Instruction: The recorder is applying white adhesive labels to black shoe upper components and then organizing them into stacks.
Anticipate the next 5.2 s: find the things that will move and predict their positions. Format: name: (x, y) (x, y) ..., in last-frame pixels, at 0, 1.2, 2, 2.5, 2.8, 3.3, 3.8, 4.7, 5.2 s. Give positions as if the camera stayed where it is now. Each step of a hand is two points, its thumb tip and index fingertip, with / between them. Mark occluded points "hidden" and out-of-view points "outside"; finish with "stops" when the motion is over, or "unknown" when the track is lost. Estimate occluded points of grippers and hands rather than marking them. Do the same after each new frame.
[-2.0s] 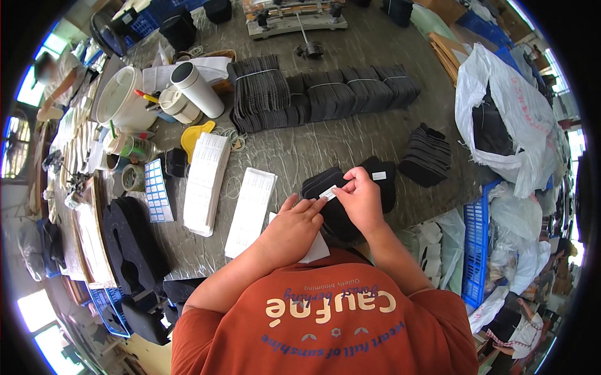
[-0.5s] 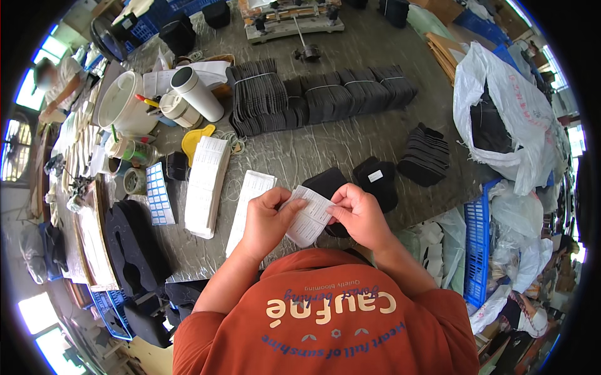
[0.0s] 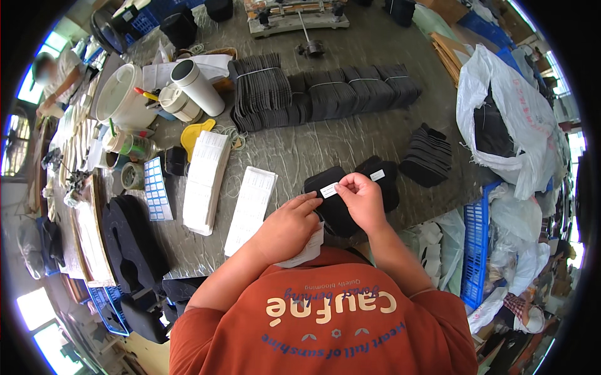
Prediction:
white label backing sheet: (308, 247) (315, 234) (318, 227) (319, 216) (312, 224) (314, 236) (317, 231) (323, 221) (311, 238)
black shoe upper piece: (332, 203) (332, 203) (337, 199) (380, 166) (383, 182) (383, 182) (383, 182) hidden hidden
small white label: (330, 190) (330, 187) (334, 186) (362, 175) (376, 170) (376, 170) (376, 170) hidden hidden
small white label: hidden hidden hidden hidden (332, 195) (326, 190) (327, 187) (377, 171) (377, 171)
left hand: (315, 229)/(309, 224) (318, 222)/(312, 218) (314, 212)/(313, 210) (313, 201)/(309, 203) (300, 201)/(295, 203) (317, 226)/(310, 221) (321, 223)/(315, 219) (314, 205)/(312, 203) (314, 224)/(308, 220)
right hand: (336, 186)/(338, 187) (339, 178)/(348, 175) (346, 180)/(351, 183) (358, 186)/(359, 180) (340, 191)/(342, 191) (333, 184)/(334, 184) (333, 183)/(339, 173) (333, 207)/(337, 203) (335, 184)/(337, 184)

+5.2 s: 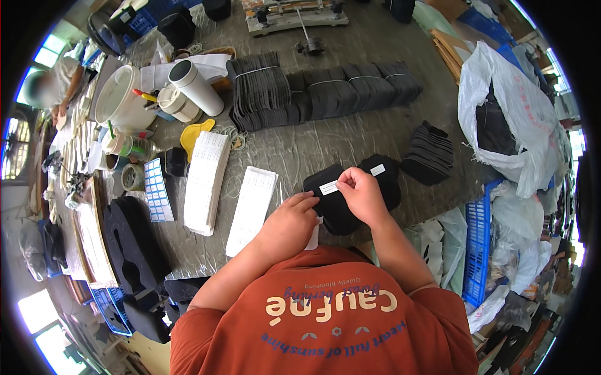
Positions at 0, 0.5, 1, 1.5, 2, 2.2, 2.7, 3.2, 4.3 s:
black shoe upper piece: (332, 202) (332, 202) (332, 202) (332, 202) (338, 200) (365, 193) (384, 185) stops
small white label: (330, 187) (329, 188) (327, 187) (328, 187) (332, 183) (363, 175) (374, 177) stops
small white label: hidden hidden hidden hidden hidden hidden (325, 204) (329, 189) (326, 186)
left hand: (315, 224)/(309, 220) (315, 223)/(313, 219) (315, 223)/(312, 217) (314, 222)/(313, 217) (312, 222)/(309, 222) (313, 218)/(311, 217) (315, 206)/(302, 215) (317, 225)/(311, 220) (325, 218)/(318, 213)
right hand: (336, 184)/(338, 183) (336, 183)/(338, 182) (334, 182)/(342, 175) (337, 179)/(344, 171) (342, 172)/(350, 172) (372, 166)/(379, 167) (329, 198)/(331, 200) (335, 182)/(338, 183) (335, 177)/(344, 171)

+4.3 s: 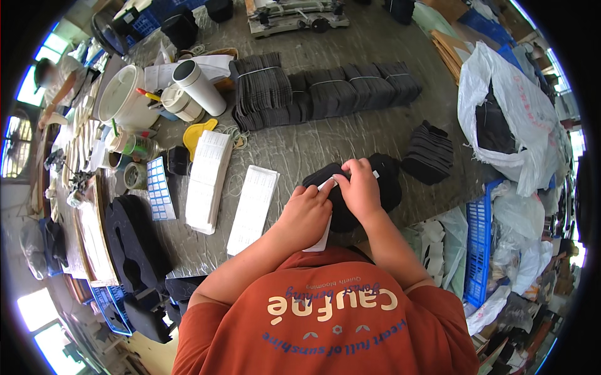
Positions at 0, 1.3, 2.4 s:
white label backing sheet: (320, 237) (307, 220) (319, 231)
small white label: (327, 185) (370, 176) (370, 176)
left hand: (325, 216)/(319, 211) (305, 202)/(300, 204) (318, 227)/(314, 221)
right hand: (336, 176)/(345, 170) (326, 211)/(330, 208) (336, 184)/(338, 185)

